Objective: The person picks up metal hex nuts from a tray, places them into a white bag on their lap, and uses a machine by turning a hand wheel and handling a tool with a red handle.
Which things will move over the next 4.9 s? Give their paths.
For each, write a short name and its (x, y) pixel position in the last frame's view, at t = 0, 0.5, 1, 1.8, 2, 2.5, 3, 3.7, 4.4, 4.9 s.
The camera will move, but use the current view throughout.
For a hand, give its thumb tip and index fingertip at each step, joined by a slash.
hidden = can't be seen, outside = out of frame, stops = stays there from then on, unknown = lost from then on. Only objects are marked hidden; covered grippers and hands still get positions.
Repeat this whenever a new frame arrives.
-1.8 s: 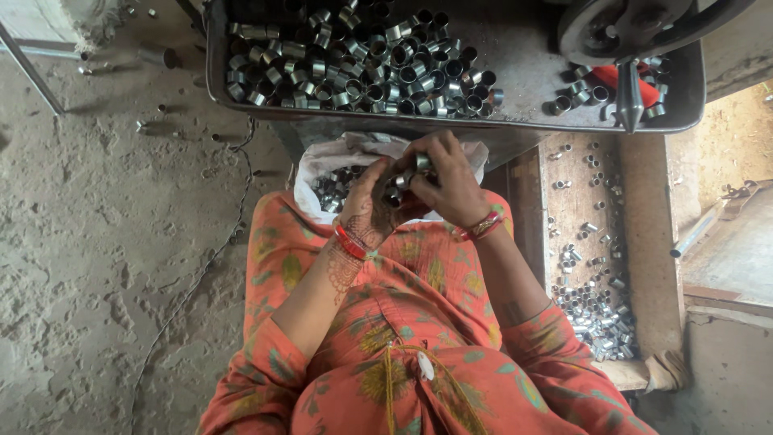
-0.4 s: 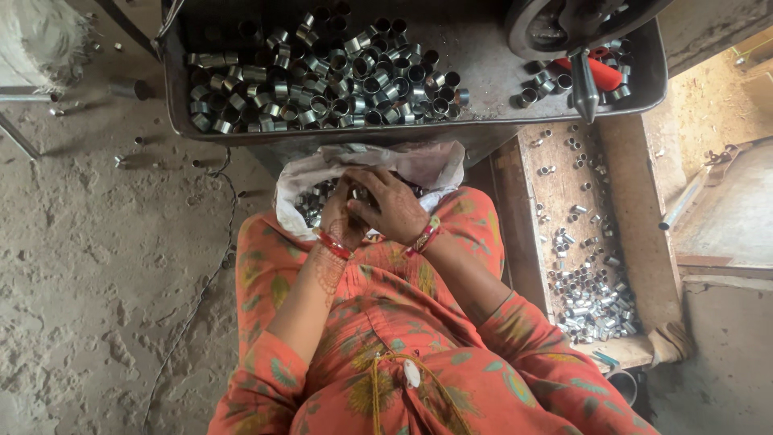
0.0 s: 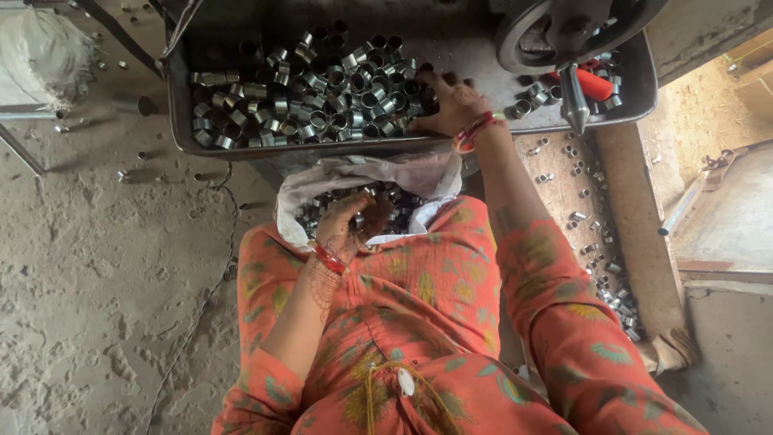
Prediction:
handful of metal rings: (359, 220) (353, 219) (364, 203) hidden hidden hidden hidden hidden hidden hidden
handful of metal rings: (424, 97) (439, 106) (450, 111) (379, 192) (383, 183) (381, 190) (392, 190) (358, 209) (355, 210) (351, 207)
handful of metal rings: hidden hidden hidden hidden hidden hidden hidden (415, 93) (410, 101) (431, 101)
left hand: (358, 198)/(367, 200) (352, 196)/(367, 199) (349, 181)/(375, 181) (356, 182)/(382, 177) (375, 196)/(388, 177) (355, 187)/(375, 175) (367, 190)/(364, 186) (355, 196)/(366, 200) (350, 197)/(364, 199) (343, 194)/(358, 192)
right hand: (414, 124)/(422, 68) (440, 122)/(441, 87) (458, 105)/(450, 84) (382, 190)/(373, 161) (387, 188)/(377, 156) (394, 189)/(384, 162) (401, 178)/(392, 159) (399, 111)/(422, 61) (400, 122)/(404, 85) (426, 83)/(436, 81)

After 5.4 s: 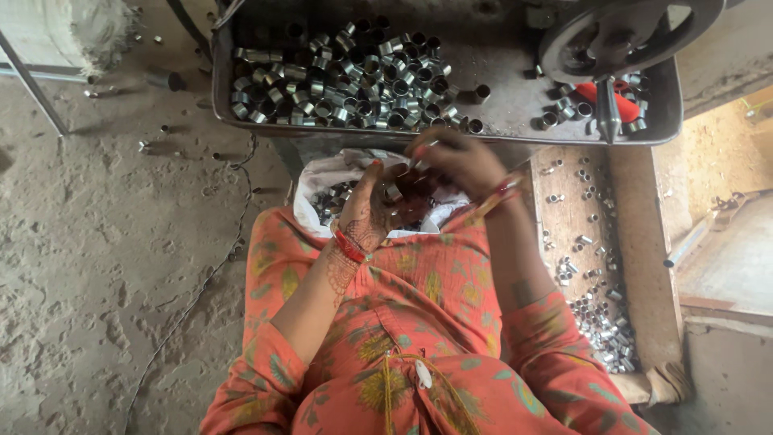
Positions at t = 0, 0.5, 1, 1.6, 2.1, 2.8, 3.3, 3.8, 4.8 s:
handful of metal rings: (422, 161) (403, 187) (441, 181) (391, 204) (383, 212) (386, 203) hidden hidden hidden
handful of metal rings: hidden (457, 119) (457, 119) (457, 119) (448, 113) (463, 154) (385, 197) (394, 208) hidden
left hand: (373, 165)/(408, 170) (381, 177)/(404, 177) (386, 184)/(394, 180) (385, 180)/(399, 187) (384, 188)/(394, 194) (380, 179)/(395, 175) (368, 177)/(377, 185) (395, 215)/(393, 191) (371, 198)/(378, 200)
right hand: (427, 149)/(422, 147) (415, 157)/(408, 158) (450, 145)/(431, 149) (407, 178)/(405, 161) (455, 121)/(451, 85) (476, 132)/(461, 132) (402, 194)/(403, 180) (406, 199)/(407, 196) (423, 129)/(430, 99)

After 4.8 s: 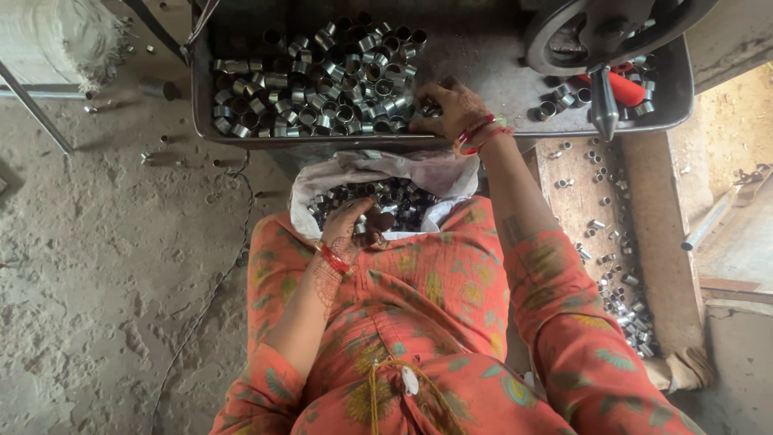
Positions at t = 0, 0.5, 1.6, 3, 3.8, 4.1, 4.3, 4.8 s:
handful of metal rings: (428, 109) (425, 114) (416, 188) hidden hidden hidden hidden hidden
handful of metal rings: hidden hidden (405, 48) (402, 44) (451, 61) (472, 65) (397, 156) (382, 201)
left hand: (365, 200)/(372, 201) (358, 174)/(387, 174) (360, 178)/(376, 178) (345, 203)/(353, 205) (355, 201)/(369, 199) (361, 184)/(381, 181) (358, 162)/(389, 161) (370, 185)/(385, 169)
right hand: (414, 126)/(420, 94) (420, 132)/(423, 98) (436, 171)/(410, 174) (380, 60)/(406, 3) (446, 59)/(458, 49) (472, 48)/(467, 53) (403, 157)/(407, 118) (432, 161)/(423, 159)

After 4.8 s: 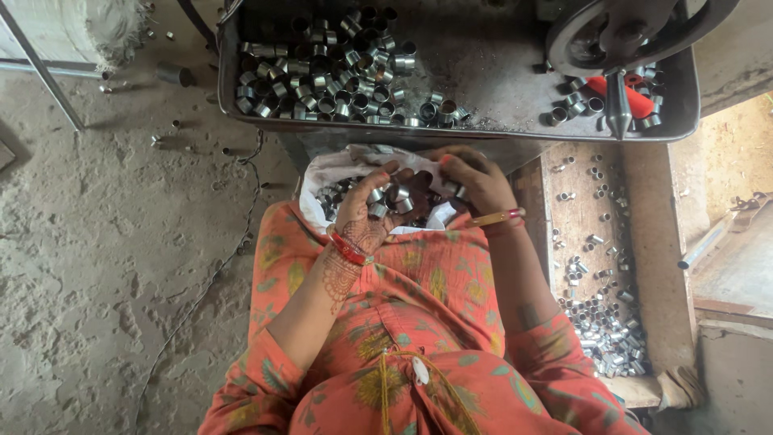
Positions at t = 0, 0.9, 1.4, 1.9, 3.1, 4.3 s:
handful of metal rings: (440, 111) (440, 111) (440, 111) (436, 106) (444, 195) (421, 189)
left hand: (382, 181)/(397, 167) (379, 192)/(394, 195) (389, 188)/(401, 185) (387, 185)/(404, 182) (384, 177)/(394, 173) (394, 254)/(390, 253)
right hand: (445, 161)/(435, 159) (419, 188)/(419, 174) (433, 122)/(435, 93) (444, 112)/(441, 82) (451, 210)/(440, 189) (437, 195)/(425, 183)

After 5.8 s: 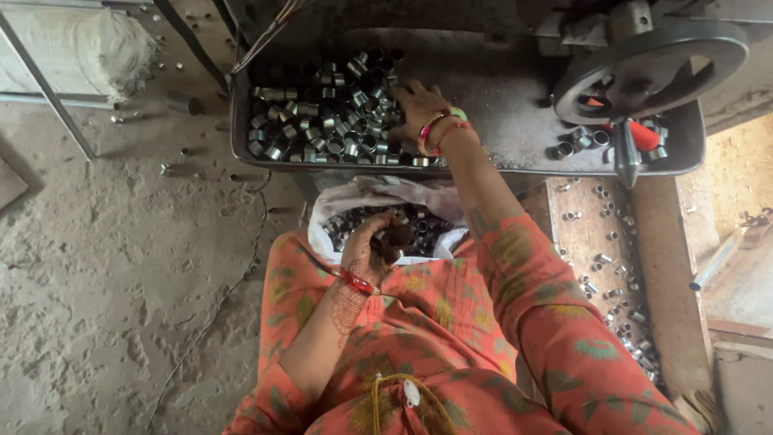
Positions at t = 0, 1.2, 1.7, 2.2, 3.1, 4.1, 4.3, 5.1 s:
handful of metal rings: (395, 118) (404, 218) (410, 214) (393, 240) hidden hidden hidden hidden
handful of metal rings: hidden (417, 145) (417, 145) (409, 139) (407, 223) hidden hidden hidden
handful of metal rings: hidden hidden hidden hidden (384, 77) (384, 77) (373, 65) (435, 89)
left hand: (382, 217)/(390, 216) (386, 204)/(406, 202) (370, 204)/(386, 216) (396, 218)/(407, 223) (387, 201)/(407, 197) (381, 215)/(390, 222) (390, 225)/(398, 227) (382, 206)/(402, 198)
right hand: (392, 138)/(395, 91) (405, 201)/(404, 187) (404, 224)/(404, 194) (405, 155)/(406, 117) (412, 208)/(410, 188) (389, 123)/(404, 69) (353, 98)/(373, 36) (431, 85)/(439, 61)

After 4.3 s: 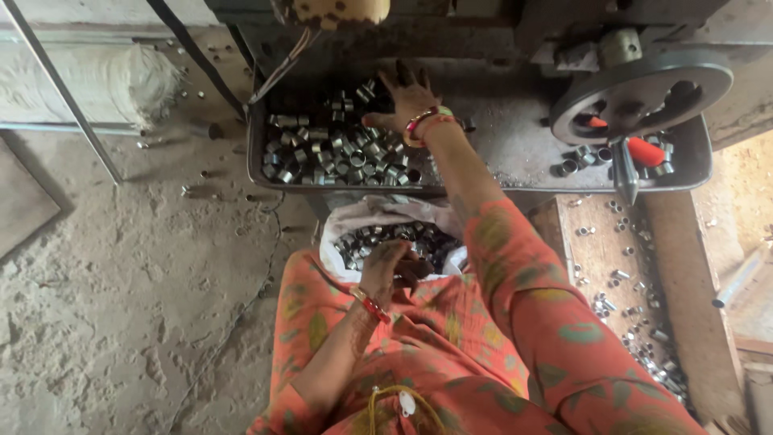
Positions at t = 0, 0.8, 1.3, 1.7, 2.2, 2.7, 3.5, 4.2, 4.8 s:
handful of metal rings: (384, 94) (442, 116) (415, 234) (439, 257) (444, 272) (435, 282) (459, 284) (448, 266) (452, 252)
left hand: (401, 245)/(408, 247) (393, 226)/(412, 219) (399, 210)/(418, 204) (408, 244)/(422, 233) (403, 250)/(424, 246) (400, 250)/(423, 244) (402, 237)/(409, 237) (418, 255)/(437, 256) (406, 242)/(423, 244)
right hand: (365, 125)/(384, 68) (439, 112)/(446, 90) (416, 238)/(415, 204) (460, 234)/(445, 217) (493, 239)/(474, 238) (469, 264)/(454, 270) (476, 260)/(455, 264) (483, 235)/(474, 226) (509, 225)/(495, 224)

